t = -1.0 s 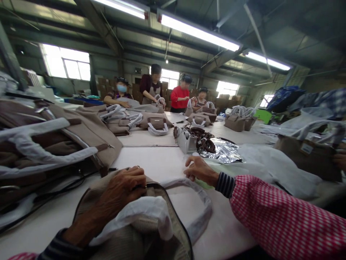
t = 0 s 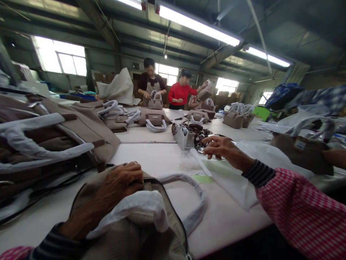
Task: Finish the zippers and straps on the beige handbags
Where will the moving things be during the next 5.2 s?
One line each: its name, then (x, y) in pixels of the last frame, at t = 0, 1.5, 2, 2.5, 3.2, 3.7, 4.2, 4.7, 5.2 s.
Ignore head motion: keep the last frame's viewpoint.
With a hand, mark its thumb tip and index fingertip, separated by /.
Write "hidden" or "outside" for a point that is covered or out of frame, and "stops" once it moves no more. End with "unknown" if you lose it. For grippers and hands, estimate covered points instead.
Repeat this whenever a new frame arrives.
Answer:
beige handbag with white-wrapped handles: (132, 220) (135, 220) (134, 214) (133, 217) (136, 219) (136, 225) (137, 225) (134, 222) (140, 213)
coiled brown strap with metal clasps: hidden (158, 159) (148, 158) (153, 155) (156, 149) (156, 149) (156, 150) (157, 149) (165, 158)
right hand: (205, 152)/(203, 145) (169, 156)/(168, 161) (158, 161)/(158, 166) (159, 159)/(158, 161) (163, 160)/(165, 162) (163, 172)/(166, 174) (157, 171)/(160, 175) (156, 166)/(154, 167) (166, 174)/(170, 180)

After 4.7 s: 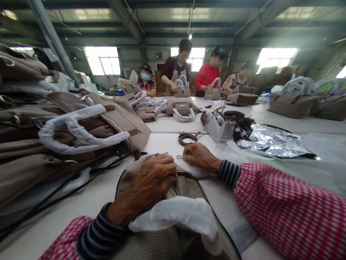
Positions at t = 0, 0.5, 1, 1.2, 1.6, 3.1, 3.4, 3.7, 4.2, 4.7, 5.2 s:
beige handbag with white-wrapped handles: (170, 215) (177, 210) (178, 214) (176, 212) (176, 210) (168, 220) (166, 245) (161, 245) (174, 222) (171, 219) (173, 214)
coiled brown strap with metal clasps: (188, 140) (200, 151) (197, 157) (197, 157) (197, 156) (194, 154) (193, 154) (197, 153) (194, 152) (188, 153) (189, 151)
left hand: (177, 176)/(172, 181) (176, 170)/(176, 179) (175, 169)/(174, 179) (175, 170)/(175, 179) (177, 170)/(176, 179) (172, 174)/(170, 181) (179, 178)/(181, 182) (170, 172)/(171, 175) (183, 158)/(176, 162) (182, 162)/(179, 164) (182, 163)/(183, 165)
right hand: (187, 158)/(185, 159) (203, 170)/(209, 178) (196, 182)/(204, 190) (195, 183)/(201, 190) (197, 180)/(199, 185) (187, 181)/(182, 179) (187, 180)/(184, 181) (192, 183)/(183, 177) (194, 171)/(186, 166) (186, 166)/(183, 167) (186, 155)/(186, 162)

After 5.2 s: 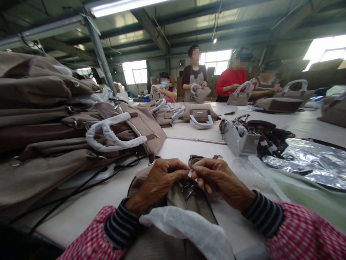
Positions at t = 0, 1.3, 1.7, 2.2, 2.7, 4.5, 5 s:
beige handbag with white-wrapped handles: (176, 224) (176, 219) (173, 235) outside outside hidden hidden
coiled brown strap with metal clasps: (199, 162) (200, 164) (204, 169) (200, 167) (208, 150) (202, 188) (205, 201)
left hand: (190, 174)/(191, 176) (188, 176)/(187, 182) (189, 177)/(192, 175) (194, 250)/outside (175, 243)/outside unknown
right hand: (194, 167)/(194, 173) (188, 174)/(195, 182) (202, 164)/(201, 168) (210, 176)/(203, 171) (212, 161)/(209, 155) (209, 209)/(203, 201) (202, 224)/(201, 217)

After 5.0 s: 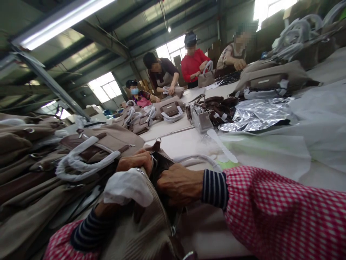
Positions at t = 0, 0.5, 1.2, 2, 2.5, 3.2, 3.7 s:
beige handbag with white-wrapped handles: hidden (135, 220) (142, 224) (141, 234) (133, 232) (124, 243) (130, 242)
coiled brown strap with metal clasps: (164, 183) (162, 195) hidden hidden hidden hidden hidden
right hand: (167, 200)/(169, 196) (165, 205)/(174, 197) (176, 195)/(178, 192) (167, 195)/(174, 196) (171, 195)/(174, 193) (181, 186)/(186, 188) (147, 212)/(149, 206)

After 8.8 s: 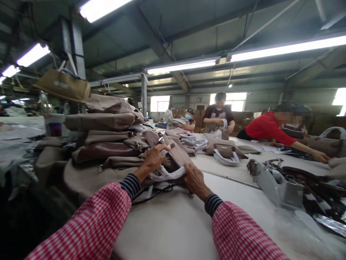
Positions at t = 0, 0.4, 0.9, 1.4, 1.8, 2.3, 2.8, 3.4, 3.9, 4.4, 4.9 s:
beige handbag with white-wrapped handles: (174, 157) (206, 175) outside outside outside (205, 258) (205, 251) (200, 246) (196, 247) (198, 243) (200, 242)
left hand: (166, 154)/(170, 150) (172, 157)/(169, 147) (208, 234)/(210, 219) (222, 191)/(215, 182) outside/(289, 219) (205, 217)/(195, 197) (246, 221)/(262, 219) (214, 196)/(215, 191) (218, 195)/(219, 192) (226, 195)/(215, 200) (229, 197)/(223, 202)
right hand: (187, 176)/(184, 169) (219, 189)/(215, 190) outside outside outside outside (212, 254)/(200, 230) (217, 254)/(217, 253) (228, 198)/(224, 195) (236, 210)/(230, 200) (238, 208)/(232, 202)

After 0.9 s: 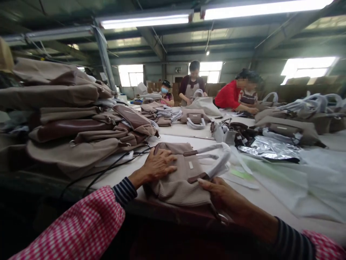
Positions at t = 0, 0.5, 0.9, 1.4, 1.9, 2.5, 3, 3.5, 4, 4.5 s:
beige handbag with white-wrapped handles: (178, 177) (180, 174) (181, 171) (171, 179) (171, 176) (170, 177) (169, 179) (170, 176) stops
left hand: (175, 169)/(177, 162) (180, 140)/(179, 137) (220, 166)/(216, 147) (171, 159)/(165, 151) (196, 156)/(206, 153) (182, 150)/(183, 147) (186, 149)/(187, 148) (190, 148)/(183, 152) stops
right hand: (198, 180)/(195, 184) (200, 175)/(214, 183) (205, 182)/(205, 188) (205, 173)/(203, 180) (177, 178)/(170, 168) (180, 177)/(180, 177) (191, 149)/(189, 147) (194, 154)/(192, 149) (197, 153)/(193, 151) (195, 152)/(194, 153)

